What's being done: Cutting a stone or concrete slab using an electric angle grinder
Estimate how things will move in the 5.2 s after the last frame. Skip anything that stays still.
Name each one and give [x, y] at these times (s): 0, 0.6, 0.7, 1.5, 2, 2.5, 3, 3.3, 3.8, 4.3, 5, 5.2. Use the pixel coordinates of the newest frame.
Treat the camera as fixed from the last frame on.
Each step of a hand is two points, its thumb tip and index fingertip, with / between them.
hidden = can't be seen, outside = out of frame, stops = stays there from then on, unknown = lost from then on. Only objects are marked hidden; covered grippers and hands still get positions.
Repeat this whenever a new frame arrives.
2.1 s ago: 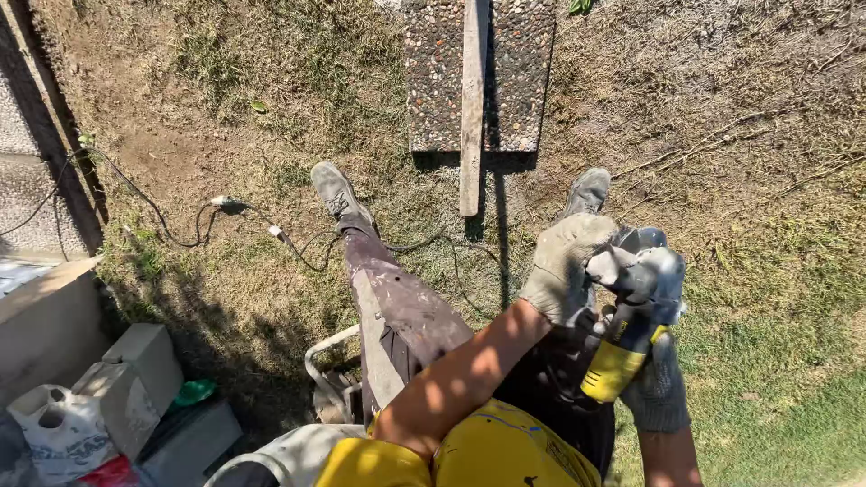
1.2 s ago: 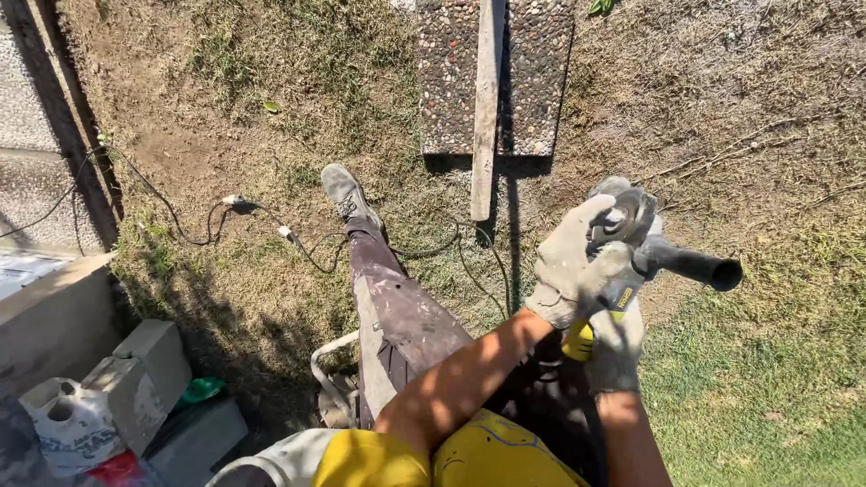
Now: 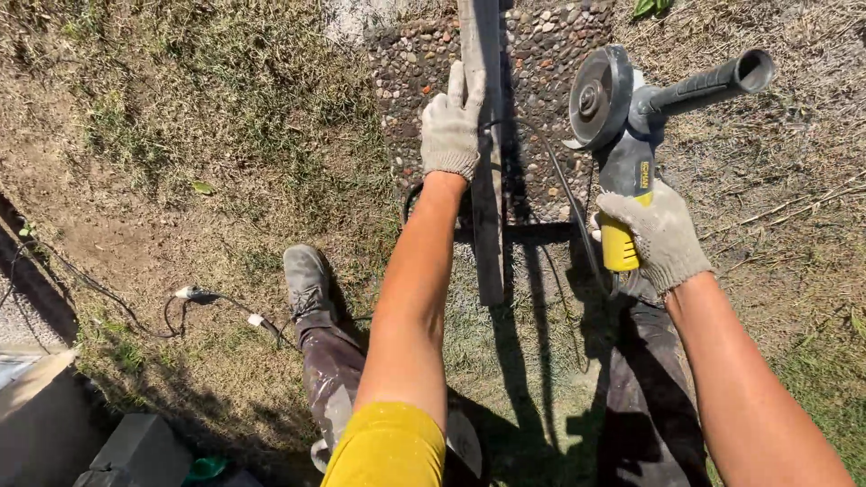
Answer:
yellow and grey angle grinder: [626, 149] [573, 54] [570, 45] [551, 42] [551, 80] [550, 110] [546, 143] [543, 160] [542, 189] [544, 225] [541, 248] [540, 253]
long wooden plank: [484, 122] [486, 106] [486, 105] [485, 111] [485, 112] [483, 111] [483, 118] [481, 121] [481, 124] [483, 134] [484, 142] [485, 144]
black power cord: [555, 160] [518, 60] [518, 53] [515, 53] [511, 93] [512, 119] [510, 122] [504, 112] [501, 121] [502, 140] [502, 155] [505, 161]
left hand: [459, 124]/[480, 71] [475, 130]/[482, 82] [478, 134]/[482, 83] [482, 137]/[482, 83] [461, 118]/[484, 78] [458, 118]/[484, 77] [462, 118]/[482, 78] [461, 120]/[483, 77] [462, 117]/[483, 78] [470, 117]/[482, 80] [462, 121]/[478, 90] [461, 120]/[479, 89]
right hand: [602, 202]/[612, 198] [552, 96]/[563, 99] [546, 88]/[562, 88] [524, 87]/[544, 84] [538, 124]/[548, 121] [540, 154]/[550, 149] [535, 184]/[544, 176] [535, 199]/[546, 193] [534, 227]/[545, 222] [535, 261]/[545, 262] [539, 283]/[550, 280] [536, 288]/[548, 283]

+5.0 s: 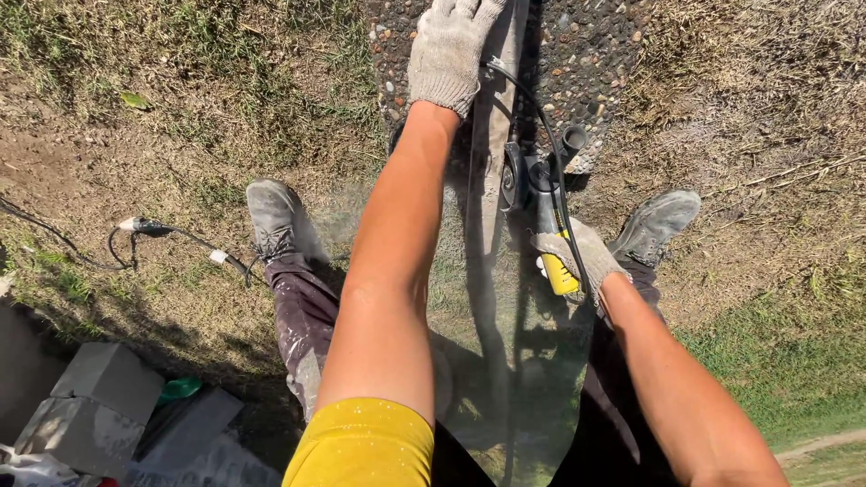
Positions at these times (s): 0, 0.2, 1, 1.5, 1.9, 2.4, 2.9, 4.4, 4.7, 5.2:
yellow and grey angle grinder: [545, 203] [544, 209] [788, 304] [750, 268] [751, 272] [719, 246] [700, 273] outside outside outside
long wooden plank: [498, 70] [498, 72] [483, 1] hidden hidden hidden hidden hidden hidden hidden
black power cord: [525, 92] [526, 100] [578, 322] [576, 336] [574, 347] [572, 361] [493, 310] [397, 149] [390, 146] [384, 146]
left hand: [469, 36]/outside [469, 36]/outside [516, 129]/[459, 128] unknown
right hand: [539, 241]/[550, 239] [535, 247]/[549, 242] [731, 327]/[722, 314] [708, 280]/[696, 274] [714, 290]/[710, 284] [656, 269]/[636, 256] [652, 304]/[668, 293] outside outside outside

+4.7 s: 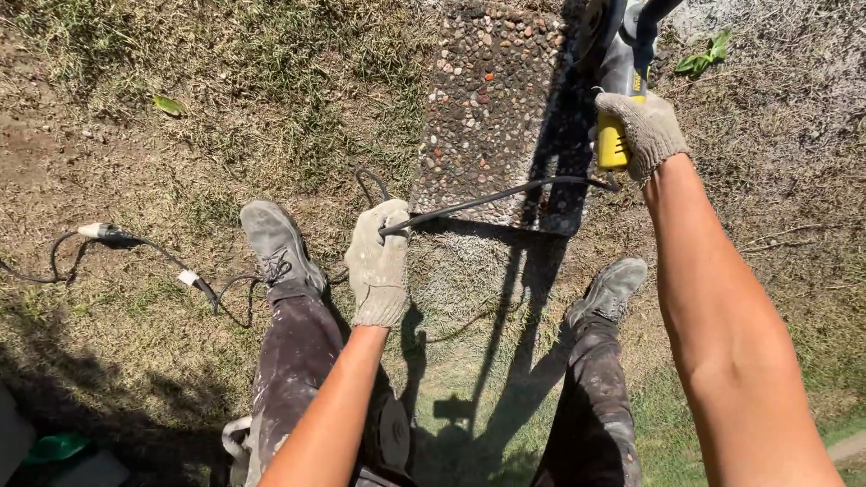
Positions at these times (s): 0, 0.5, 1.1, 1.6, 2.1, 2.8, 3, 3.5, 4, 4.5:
yellow and grey angle grinder: [620, 65] [615, 80] [599, 118] [589, 146] [574, 169] [597, 116] [597, 115] [605, 95] [613, 67] [600, 111]
black power cord: [457, 208] [454, 208] [451, 215] [444, 223] [444, 228] [446, 215] [448, 212] [445, 210] stops
right hand: [592, 102]/[607, 97] [584, 114]/[601, 109] [573, 147]/[586, 142] [561, 176]/[575, 169] [548, 203]/[561, 198] [573, 148]/[585, 143] [572, 144]/[586, 141] [578, 126]/[592, 124] [585, 103]/[602, 101] [573, 141]/[587, 140]

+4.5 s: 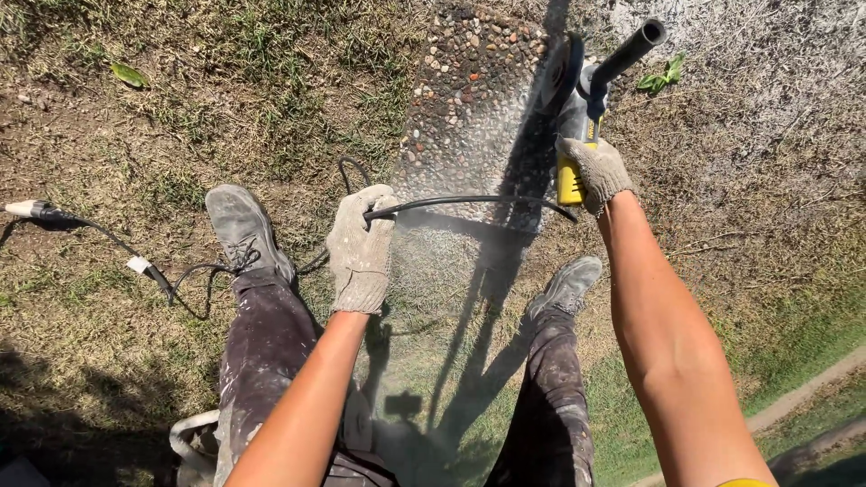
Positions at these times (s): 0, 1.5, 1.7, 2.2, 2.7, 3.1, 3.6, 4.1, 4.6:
yellow and grey angle grinder: [576, 116] [525, 204] [526, 210] [518, 231] [508, 243] [502, 257] [497, 265] [502, 257] [527, 217]
black power cord: [436, 200] [420, 220] [422, 224] [425, 231] [433, 243] [443, 260] [464, 276] [473, 264] [466, 228]
left hand: [388, 199]/[387, 190] [390, 224]/[381, 213] [390, 225]/[384, 214] [400, 230]/[389, 219] [414, 244]/[399, 241] [422, 250]/[398, 255] [433, 258]/[415, 252] [447, 245]/[425, 251] [428, 226]/[411, 235]
right hand: [552, 143]/[563, 142] [504, 233]/[511, 234] [508, 236]/[514, 239] [502, 253]/[507, 256] [495, 266]/[498, 270] [487, 278]/[490, 280] [478, 286]/[488, 287] [484, 279]/[491, 281] [503, 240]/[509, 238]

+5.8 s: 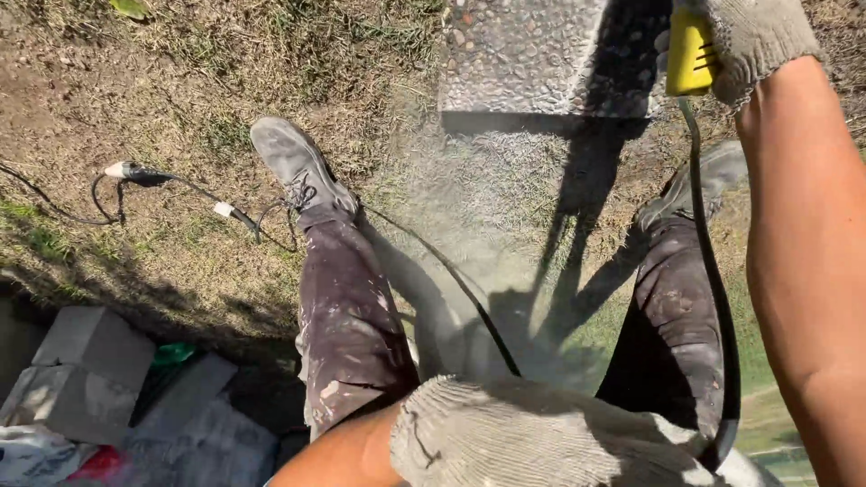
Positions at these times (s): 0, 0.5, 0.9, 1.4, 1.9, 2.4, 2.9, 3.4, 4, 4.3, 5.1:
yellow and grey angle grinder: [693, 27] [701, 55] outside outside outside outside outside [660, 27] [630, 76] [621, 91] [614, 122]
black power cord: [728, 365] [739, 343] [670, 190] [566, 155] [560, 141] [563, 139] [547, 164] [534, 188] [527, 207] [518, 213] [517, 227]
left hand: [509, 357]/[541, 287] [492, 320]/[548, 254] [485, 340]/[605, 221] [546, 217]/[528, 162] [542, 209]/[522, 156] [536, 199]/[516, 148] [516, 203]/[502, 151] [509, 210]/[495, 154] [507, 221]/[492, 164] [507, 231]/[495, 172] [510, 239]/[498, 177]
right hand: [650, 40]/[659, 35] [633, 60]/[647, 54] outside outside outside outside [647, 8]/[671, 6] [621, 72]/[641, 69] [592, 119]/[608, 117] [591, 127]/[604, 127] [594, 153]/[596, 153]

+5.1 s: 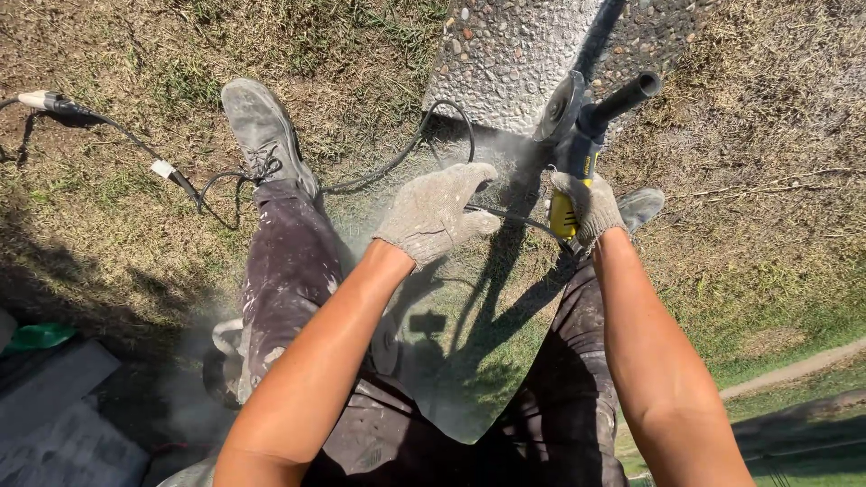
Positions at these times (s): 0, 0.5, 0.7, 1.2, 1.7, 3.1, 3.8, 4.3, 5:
yellow and grey angle grinder: [578, 152] [560, 167] [558, 172] [550, 179] [552, 183] [549, 180] stops
black power cord: [507, 215] [498, 226] [498, 229] [497, 235] [500, 239] [509, 240] [493, 227] stops
left hand: [502, 224]/[496, 170] [487, 230]/[482, 180] [486, 231]/[480, 182] [486, 240]/[482, 189] [488, 246]/[483, 196] [487, 239]/[494, 195] [480, 233]/[477, 185] stops
right hand: [559, 174]/[559, 176] [545, 190]/[551, 194] [544, 196]/[552, 199] [535, 205]/[542, 208] [526, 205]/[535, 208] [523, 208]/[528, 211] [528, 198]/[537, 200] stops

